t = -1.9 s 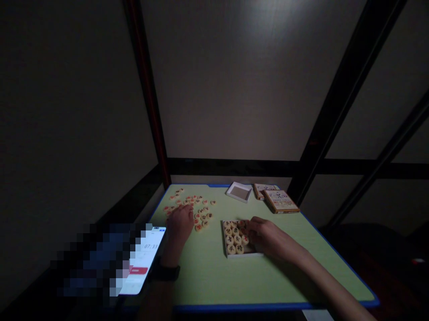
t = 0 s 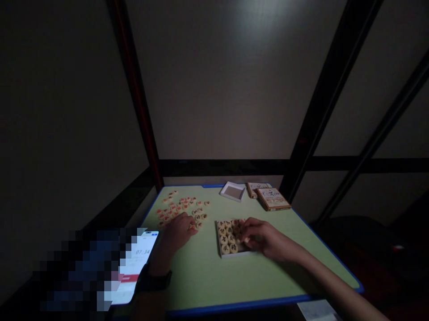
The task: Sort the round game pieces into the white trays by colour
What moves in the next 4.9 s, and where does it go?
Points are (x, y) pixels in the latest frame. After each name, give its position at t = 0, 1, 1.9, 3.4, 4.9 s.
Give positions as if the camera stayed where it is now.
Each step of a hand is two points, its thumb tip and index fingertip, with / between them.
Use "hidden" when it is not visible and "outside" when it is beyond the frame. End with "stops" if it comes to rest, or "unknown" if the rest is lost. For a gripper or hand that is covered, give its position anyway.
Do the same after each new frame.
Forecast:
left hand: (191, 231)/(193, 227) (209, 223)/(211, 213) (213, 219)/(216, 214) (187, 224)/(189, 222) (251, 257)/(246, 245)
right hand: (248, 243)/(243, 247) (235, 228)/(230, 230) (254, 242)/(249, 244) (203, 202)/(198, 204) (254, 240)/(253, 241)

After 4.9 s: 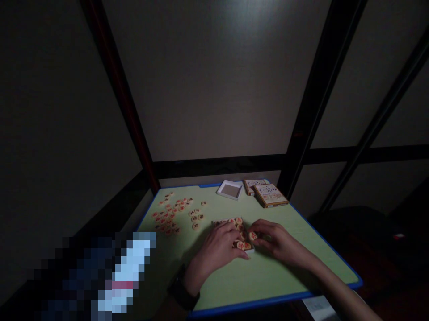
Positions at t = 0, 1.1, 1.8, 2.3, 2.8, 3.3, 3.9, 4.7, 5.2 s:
printed box lid: (270, 194) (267, 193) (237, 218) (234, 221) (237, 213) (237, 231) (235, 245) (235, 247) (235, 244)
left hand: (249, 257)/(243, 245) (222, 267)/(219, 221) (228, 265)/(216, 216) (228, 259)/(221, 215) (221, 220)/(223, 216) (216, 238)/(224, 223) (223, 231)/(227, 221) (229, 242)/(228, 221) (227, 244)/(218, 221)
right hand: (250, 239)/(249, 240) (263, 201)/(267, 187) (235, 221)/(238, 217) (222, 228)/(232, 218) (251, 213)/(239, 207) (252, 242)/(242, 230) (249, 272)/(238, 249) (239, 265)/(231, 231) (242, 252)/(240, 223)

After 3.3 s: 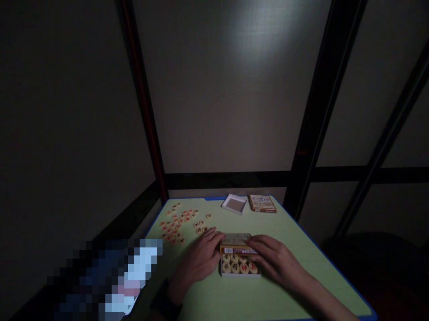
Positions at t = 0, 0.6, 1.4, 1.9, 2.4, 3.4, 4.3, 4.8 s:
printed box lid: (239, 244) (236, 259) (237, 261) (237, 258) (243, 255) (259, 231) (233, 206) (233, 205)
white tray with brown base: (235, 204) (235, 204) (235, 204) (235, 204) (235, 204) (230, 196) (234, 250) (231, 253)
left hand: (218, 250)/(227, 237) (226, 244)/(230, 234) (231, 256)/(231, 235) (229, 257)/(222, 234) (233, 262)/(223, 237) (228, 206)/(233, 208) (234, 265)/(240, 257) (216, 222)/(218, 218)
right hand: (253, 257)/(244, 244) (250, 288)/(239, 263) (240, 281)/(234, 245) (244, 266)/(243, 238) (253, 254)/(254, 235) (265, 230)/(266, 225) (241, 209)/(241, 208) (238, 253)/(229, 238)

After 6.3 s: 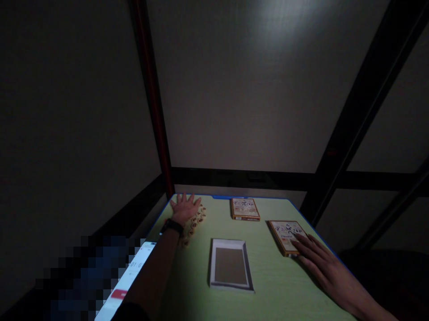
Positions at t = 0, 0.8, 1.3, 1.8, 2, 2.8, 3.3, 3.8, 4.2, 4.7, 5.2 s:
round wooden piece with red character: hidden hidden hidden hidden hidden hidden hidden hidden (228, 236) (223, 252) (216, 248)
left hand: (200, 200)/(194, 195) (204, 224)/(197, 214) (200, 220)/(194, 212) (210, 224)/(211, 221) (214, 225)/(214, 226) (220, 230)/(221, 235) (219, 232)/(220, 236) (219, 231)/(220, 236) (214, 227)/(217, 233) (216, 239)/(219, 241) (216, 239)/(218, 242)
right hand: (301, 262)/(291, 242) (302, 261)/(292, 241) (303, 260)/(293, 241) (218, 205)/(210, 200) (203, 201)/(198, 199) (200, 210)/(200, 210) (191, 206)/(189, 206) (188, 205)/(186, 203) (228, 237)/(225, 239) (228, 254)/(230, 253) (218, 254)/(220, 248)

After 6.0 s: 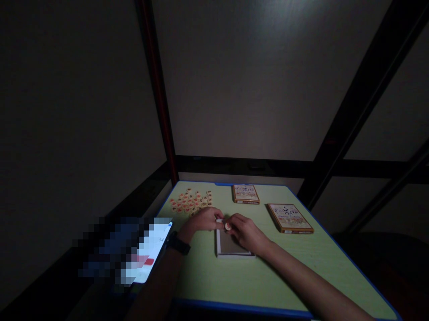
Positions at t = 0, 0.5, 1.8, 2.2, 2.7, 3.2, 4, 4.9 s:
round wooden piece with red character: hidden hidden hidden hidden hidden hidden (240, 204) (228, 226)
round wooden game piece: hidden hidden hidden hidden hidden hidden (235, 200) (223, 205)
left hand: (223, 227)/(223, 223) (218, 218)/(219, 223) (211, 208)/(216, 206) (181, 194)/(182, 192) (182, 197)/(185, 195) (183, 197)/(188, 196) (238, 206)/(233, 199) (225, 206)/(222, 203)
right hand: (231, 229)/(227, 230) (219, 229)/(220, 224) (225, 229)/(224, 225) (232, 216)/(232, 219) (236, 213)/(235, 215) (236, 212)/(235, 215) (239, 207)/(236, 201) (229, 228)/(228, 226)

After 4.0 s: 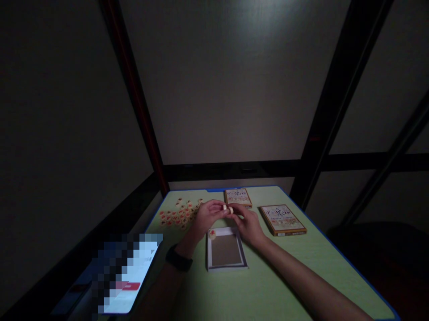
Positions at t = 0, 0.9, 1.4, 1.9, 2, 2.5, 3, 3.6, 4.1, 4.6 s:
round wooden piece with red character: (231, 210) (220, 235) stops
round wooden game piece: (225, 208) (214, 214) (214, 214) (214, 214) (215, 213) (218, 219) hidden hidden hidden hidden
left hand: (228, 213)/(224, 206) (216, 214)/(214, 211) (219, 216)/(215, 214) (218, 218)/(216, 212) (218, 219)/(217, 212) (228, 228)/(220, 222) (212, 243)/(217, 228) (213, 240)/(217, 233) stops
right hand: (230, 214)/(227, 208) (221, 238)/(220, 236) (222, 238)/(217, 234) (224, 236)/(219, 234) (223, 233)/(220, 230) (225, 224)/(219, 223) (221, 235)/(215, 235) (222, 235)/(218, 234) (225, 234)/(220, 232) (223, 234)/(221, 231)

